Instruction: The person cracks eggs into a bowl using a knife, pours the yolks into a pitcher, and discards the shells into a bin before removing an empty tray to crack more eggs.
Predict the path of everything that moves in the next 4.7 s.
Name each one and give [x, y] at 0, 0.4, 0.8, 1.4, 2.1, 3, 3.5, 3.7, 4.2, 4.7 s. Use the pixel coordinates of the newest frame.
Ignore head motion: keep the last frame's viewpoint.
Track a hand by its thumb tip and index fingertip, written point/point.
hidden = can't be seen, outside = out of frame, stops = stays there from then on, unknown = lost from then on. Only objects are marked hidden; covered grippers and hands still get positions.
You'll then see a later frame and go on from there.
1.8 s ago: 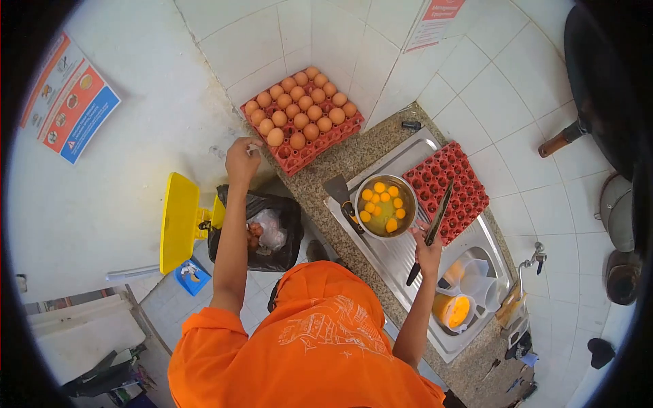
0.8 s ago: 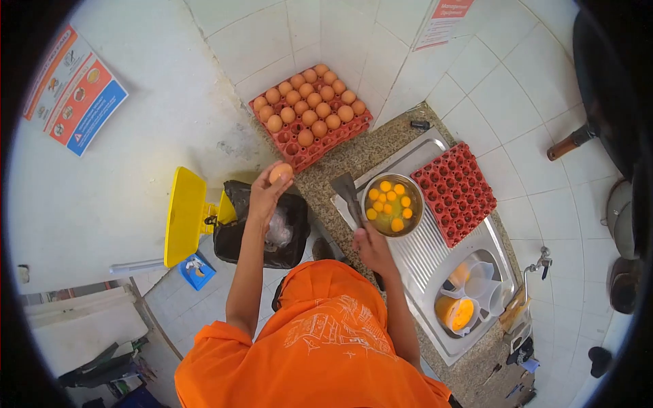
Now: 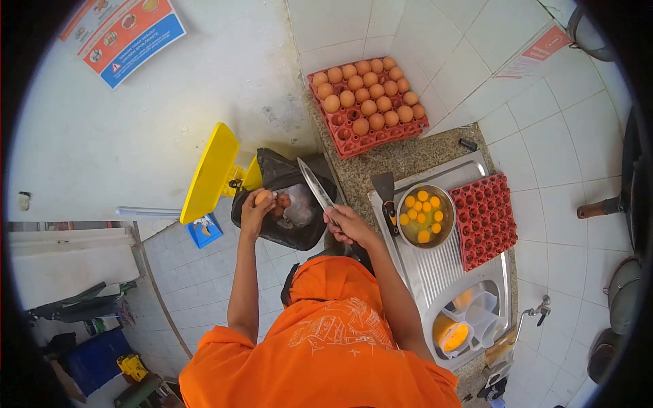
black-handled knife: [326, 204] [367, 210] [425, 231] [449, 222] [458, 224] [468, 239] [447, 257] [440, 251] [416, 240] [423, 249]
brown egg: [263, 198] [336, 192] [417, 216] [433, 217] [451, 209] hidden hidden hidden hidden hidden
brown egg: [331, 103] [331, 103] [331, 103] [331, 103] [331, 103] [335, 103] [389, 151] [387, 190] [347, 190] [315, 191]
left hand: [272, 198]/[265, 189] [330, 198]/[338, 184] [417, 215]/[422, 211] [433, 219]/[435, 213] [435, 214]/[454, 198] [340, 113]/[339, 90] [397, 157]/[394, 139] [397, 179]/[400, 181] [356, 193]/[342, 197] [318, 186]/[325, 185]
right hand: [329, 209]/[331, 224] [365, 222]/[364, 221] [418, 237]/[418, 237] [429, 223]/[443, 214] [450, 221]/[463, 207] [458, 237]/[458, 231] [439, 255]/[437, 254] [430, 251]/[429, 249] [406, 243]/[405, 241] [411, 254]/[411, 254]

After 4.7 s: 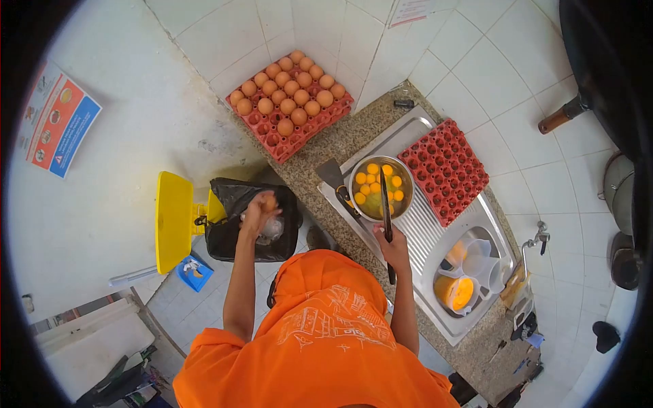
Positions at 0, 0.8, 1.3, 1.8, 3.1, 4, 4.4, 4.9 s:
black-handled knife: [387, 221] [405, 200] [400, 186] [416, 182] [386, 206] [408, 188] [421, 204] [427, 214]
brown egg: [267, 202] [383, 191] [390, 184] [366, 177] hidden hidden hidden hidden
brown egg: [285, 126] [285, 126] [285, 126] [285, 126] [373, 192] [392, 182] [297, 195] hidden
left hand: [266, 197]/[273, 193] [382, 188]/[388, 184] [388, 193]/[389, 174] [370, 190]/[371, 169] [374, 181]/[380, 183] [387, 190]/[398, 168] [307, 207]/[315, 184] [306, 123]/[301, 105]
right hand: [376, 230]/[377, 230] [395, 205]/[399, 202] [387, 193]/[399, 177] [397, 185]/[405, 174] [384, 213]/[385, 214] [401, 190]/[408, 172] [410, 206]/[414, 197] [418, 215]/[421, 206]

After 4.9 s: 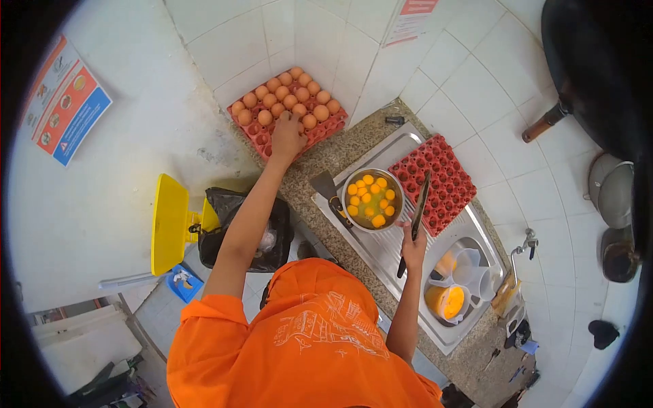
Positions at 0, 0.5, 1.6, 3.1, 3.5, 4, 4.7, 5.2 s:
black-handled knife: [416, 221] [395, 221] [397, 196] [399, 219] [394, 210] [390, 200] [419, 216] [412, 215]
brown egg: [298, 128] [362, 185] [385, 195] hidden hidden hidden hidden hidden
brown egg: [288, 119] [288, 119] [288, 119] [364, 193] [372, 200] [380, 194] [267, 218] hidden
left hand: [303, 135]/[299, 118] [362, 183]/[363, 175] [379, 202]/[383, 187] [367, 191]/[367, 184] [369, 191]/[375, 195] [378, 201]/[381, 189] [292, 203]/[288, 175] [277, 122]/[269, 104]
right hand: [408, 222]/[411, 214] [390, 222]/[389, 224] [383, 201]/[394, 185] [395, 221]/[392, 219] [387, 216]/[390, 213] [378, 207]/[388, 193] [406, 213]/[406, 208] [402, 215]/[405, 206]

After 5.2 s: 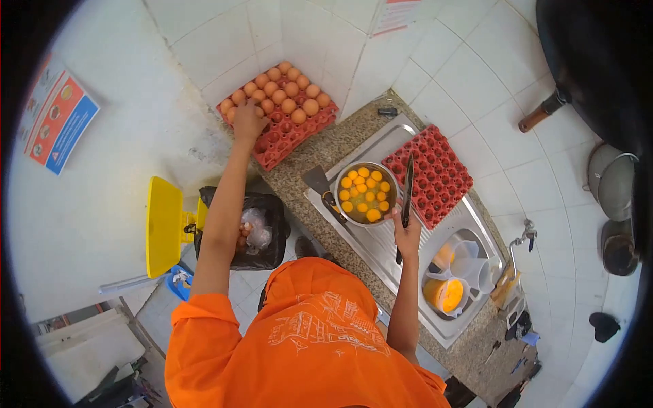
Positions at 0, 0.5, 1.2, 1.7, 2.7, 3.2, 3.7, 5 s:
black-handled knife: [406, 208] [377, 211] [382, 193] [392, 184] [399, 242] stops
steel bowl: [365, 194] [365, 194] [365, 194] [365, 194] [365, 194] [367, 194] [428, 241] [484, 292]
brown egg: [258, 112] [366, 194] [373, 188] [368, 181] hidden hidden hidden hidden
left hand: [266, 119]/[257, 101] [360, 185]/[368, 185] [374, 194]/[374, 182] [370, 192]/[373, 169] [258, 254]/[254, 244] [261, 257]/[261, 251] [259, 261]/[258, 259] [260, 246]/[262, 244]
right hand: [396, 209]/[399, 200] [375, 214]/[376, 209] [374, 200]/[381, 187] [375, 184]/[385, 173] [401, 244]/[412, 239] [373, 217]/[376, 210] [421, 271]/[422, 264] [473, 311]/[477, 307]

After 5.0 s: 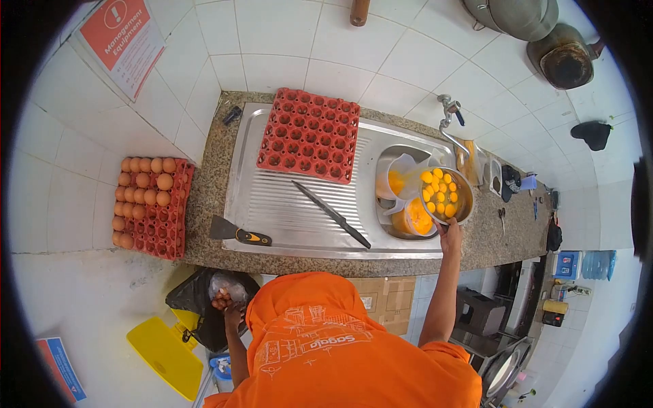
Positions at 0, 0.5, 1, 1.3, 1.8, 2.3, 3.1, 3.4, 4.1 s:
black-handled knife: [333, 214] [333, 214] [333, 214] [333, 214] [333, 214] [333, 214] [270, 282] [279, 272] [209, 332]
steel bowl: [446, 195] [445, 189] [449, 182] [446, 174] [463, 165] [445, 169] [267, 209] stops
brown egg: [127, 241] [127, 241] [127, 241] [127, 241] [127, 241] [127, 241] [127, 241] [124, 237] [264, 221]
left hand: [238, 304]/[239, 300] [242, 304]/[241, 302] [242, 307]/[244, 303] [244, 308]/[246, 303] [246, 306]/[247, 303] [237, 309]/[238, 307] [134, 239]/[117, 237] [134, 236]/[117, 236] [254, 220]/[263, 212]
right hand: [449, 218]/[451, 210] [451, 211]/[452, 205] [453, 203]/[463, 196] [450, 198]/[470, 188] [463, 194]/[490, 185] [442, 193]/[464, 190] [314, 217]/[320, 209] [331, 226]/[332, 206] [311, 235]/[308, 237]

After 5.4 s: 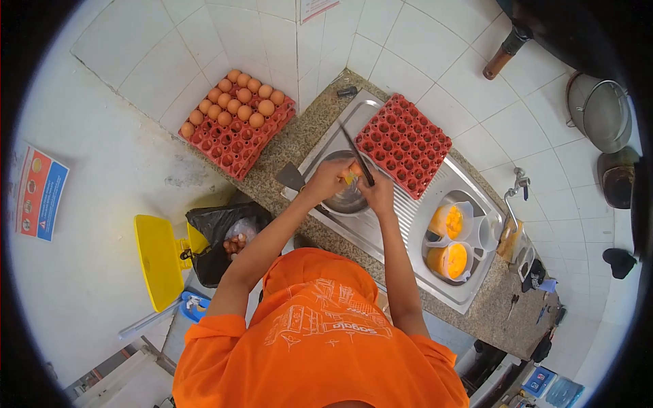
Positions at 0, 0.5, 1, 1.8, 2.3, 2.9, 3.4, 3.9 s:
black-handled knife: [364, 169] [402, 186] [392, 182] [391, 200] [387, 201] [374, 209] [356, 191] [357, 176]
brown egg: [352, 171] [270, 207] hidden hidden hidden hidden hidden hidden
brown egg: [187, 130] [187, 130] [187, 129] [202, 128] [207, 129] [213, 130] stops
brown egg: [225, 118] [225, 118] [225, 118] [225, 118] [224, 117] [289, 144] [341, 184] [347, 179]
left hand: [349, 178]/[357, 161] [273, 215]/[270, 188] [194, 130]/[188, 122] [212, 130]/[198, 122] [223, 120]/[212, 112] [287, 138]/[288, 134] [333, 175]/[341, 177] [346, 185]/[349, 170]
right hand: [359, 179]/[361, 161] [389, 185]/[393, 176] [379, 185]/[381, 177] [380, 203]/[377, 201] [378, 204]/[375, 202] [368, 207]/[366, 205] [352, 202]/[354, 201] [346, 189]/[351, 171]

